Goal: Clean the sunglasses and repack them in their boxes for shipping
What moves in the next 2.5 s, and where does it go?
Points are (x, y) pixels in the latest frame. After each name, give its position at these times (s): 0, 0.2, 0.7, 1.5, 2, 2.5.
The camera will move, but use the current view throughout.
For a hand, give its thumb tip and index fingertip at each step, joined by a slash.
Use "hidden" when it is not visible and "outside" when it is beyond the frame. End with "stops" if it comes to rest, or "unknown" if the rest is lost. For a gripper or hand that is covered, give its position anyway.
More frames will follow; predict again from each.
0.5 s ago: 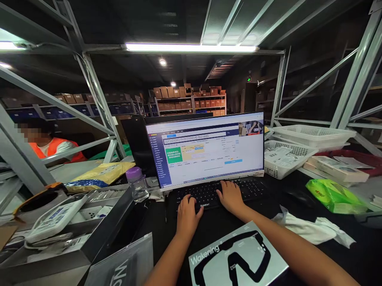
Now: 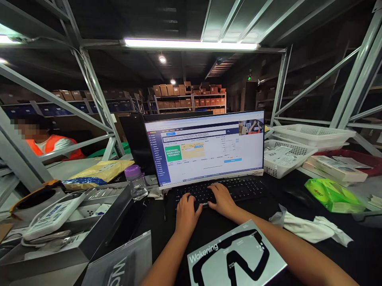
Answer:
left hand: (198, 204)/(195, 201) (198, 204)/(195, 200) (198, 204)/(195, 197) (197, 205)/(195, 197) (198, 202)/(195, 196) (199, 195)/(200, 195)
right hand: (209, 202)/(208, 188) (209, 201)/(207, 191) (208, 199)/(202, 193) (206, 202)/(205, 187) (271, 171)/(271, 170) (294, 199)/(286, 188)

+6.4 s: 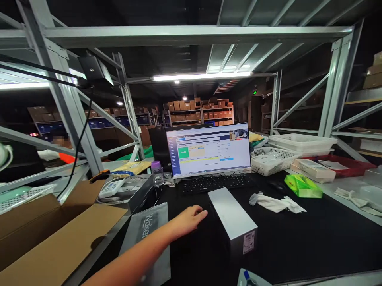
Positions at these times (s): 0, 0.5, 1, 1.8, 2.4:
frosted Wakening plastic pouch: (146, 238) (154, 249) (145, 253) (146, 246) (152, 234)
gray handheld barcode scanner: hidden (228, 281) (228, 261) outside outside
left hand: (206, 210)/(203, 213) (152, 222)/(143, 217) (148, 219)/(143, 214) outside/(155, 268) (144, 230)/(151, 226)

